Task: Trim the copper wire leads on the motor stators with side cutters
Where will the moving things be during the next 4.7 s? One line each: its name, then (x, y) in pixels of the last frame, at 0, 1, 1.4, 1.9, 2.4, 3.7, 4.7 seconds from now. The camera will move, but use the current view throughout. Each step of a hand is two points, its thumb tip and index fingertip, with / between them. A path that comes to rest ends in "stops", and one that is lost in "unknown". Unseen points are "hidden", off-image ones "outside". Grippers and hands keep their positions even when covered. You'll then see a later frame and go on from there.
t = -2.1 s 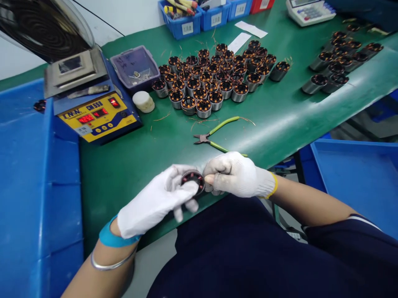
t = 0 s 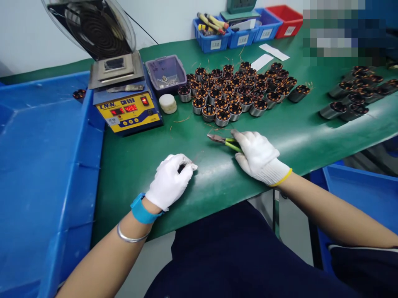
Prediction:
green-handled side cutters: (228, 142) (217, 177) (212, 167) (244, 137) stops
copper-wound motor stator: (183, 169) (187, 169) (185, 173) (271, 130) hidden hidden hidden
copper-wound motor stator: (299, 94) (299, 94) (299, 94) (299, 94) (299, 94) (200, 177) (202, 177)
left hand: (192, 165)/(192, 172) (195, 165)/(195, 170) (159, 136)/(164, 137) (173, 134)/(168, 134) (187, 141)/(175, 137) (211, 187)/(197, 144) (210, 185)/(192, 142)
right hand: (237, 152)/(233, 132) (217, 192)/(211, 187) (205, 178)/(207, 149) (262, 136)/(268, 119) (296, 103)/(329, 75) (203, 181)/(202, 156) (212, 167)/(214, 168)

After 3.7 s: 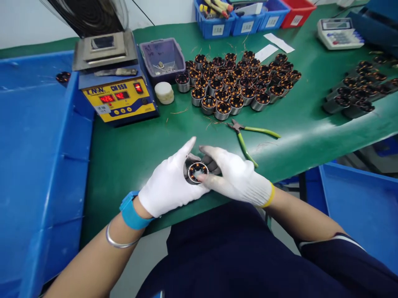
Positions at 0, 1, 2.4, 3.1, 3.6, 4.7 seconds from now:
copper-wound motor stator: (197, 172) (199, 172) (191, 174) (196, 175) (194, 177) (200, 186)
left hand: (209, 183)/(195, 137) (208, 181)/(190, 135) (209, 175)/(204, 160) (200, 173)/(204, 172) (206, 187)/(203, 149) (204, 191)/(190, 184)
right hand: (201, 177)/(200, 151) (210, 162)/(212, 163) (207, 172)/(203, 170) (210, 172)/(210, 164) (204, 176)/(210, 181) (221, 187)/(225, 194)

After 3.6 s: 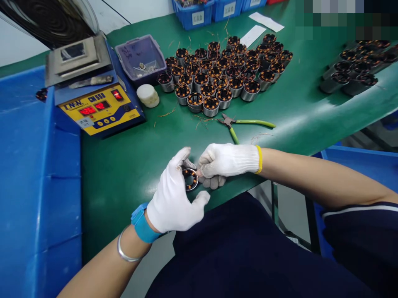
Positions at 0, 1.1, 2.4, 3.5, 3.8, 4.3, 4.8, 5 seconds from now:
green-handled side cutters: (235, 126) (235, 126) (235, 126) (237, 126) (237, 130) (247, 119) (207, 177) (204, 174)
copper-wound motor stator: (189, 180) (197, 191) (195, 195) (177, 169) (174, 168) stops
left hand: (200, 189)/(191, 152) (190, 201)/(178, 192) (202, 200)/(207, 177) (185, 166)/(183, 164) (180, 163)/(181, 167) (180, 162)/(184, 165) stops
right hand: (196, 179)/(203, 183) (210, 192)/(217, 198) (209, 196)/(216, 201) (248, 149)/(248, 123) (245, 143)/(253, 130) (245, 131)/(242, 102) (207, 195)/(200, 181) (203, 194)/(199, 180)

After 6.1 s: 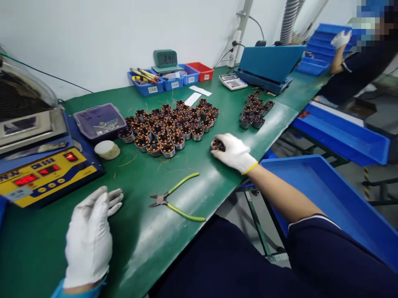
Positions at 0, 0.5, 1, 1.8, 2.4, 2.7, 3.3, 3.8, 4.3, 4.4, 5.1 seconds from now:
green-handled side cutters: (169, 199) (169, 199) (169, 199) (171, 200) (188, 170) stops
copper-wound motor stator: (197, 133) (197, 133) (199, 134) (152, 228) (153, 218) (150, 220) (147, 221) stops
left hand: (108, 191)/(107, 186) (125, 190)/(116, 185) (134, 195)/(126, 188) (167, 232)/(152, 192) (168, 216)/(140, 187) (166, 221)/(135, 185) (164, 224)/(138, 185) (162, 226)/(137, 184) (160, 228)/(139, 185) (160, 227)/(140, 185) (158, 228)/(146, 188)
right hand: (212, 150)/(213, 138) (223, 127)/(234, 108) (196, 140)/(198, 134) (181, 215)/(173, 203) (163, 203)/(169, 200) (156, 205)/(157, 202) (154, 205)/(142, 191) (167, 204)/(157, 194) (164, 207)/(165, 205) (171, 206)/(171, 206) (161, 219)/(162, 214)

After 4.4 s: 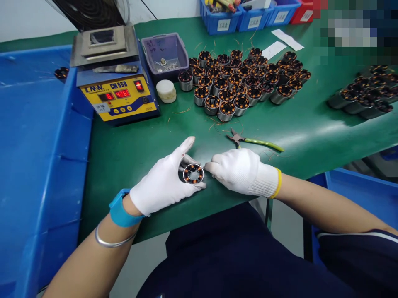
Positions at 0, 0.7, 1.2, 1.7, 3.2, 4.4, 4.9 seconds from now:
copper-wound motor stator: (192, 174) (190, 174) (194, 176) (196, 177) (205, 181) (206, 186) (195, 174)
left hand: (203, 184)/(192, 137) (200, 183)/(195, 142) (200, 176)/(203, 172) (201, 174)/(202, 174) (206, 199)/(198, 205) (204, 189)/(197, 185) (205, 183)/(199, 161)
right hand: (214, 169)/(211, 168) (202, 177)/(201, 172) (212, 174)/(210, 177) (202, 181)/(210, 178) (217, 178)/(218, 179) (214, 179)/(219, 181) (209, 175)/(206, 162)

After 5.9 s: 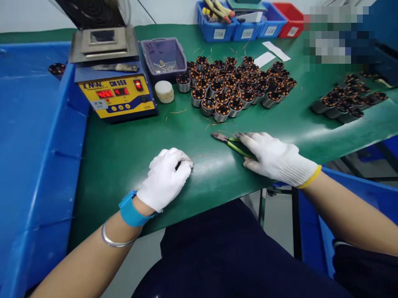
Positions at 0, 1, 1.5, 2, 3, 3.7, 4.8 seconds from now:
green-handled side cutters: (235, 144) (216, 175) (213, 165) (203, 156) stops
copper-wound motor stator: (271, 99) (271, 99) (271, 99) (271, 99) (277, 95) (179, 153) (193, 172)
left hand: (187, 162)/(188, 168) (188, 159)/(191, 164) (179, 144)/(181, 148) unknown
right hand: (245, 160)/(238, 137) (214, 193)/(212, 186) (214, 179)/(207, 165) (181, 172)/(175, 156) (269, 97)/(289, 81) (263, 154)/(259, 149) (203, 174)/(206, 164)

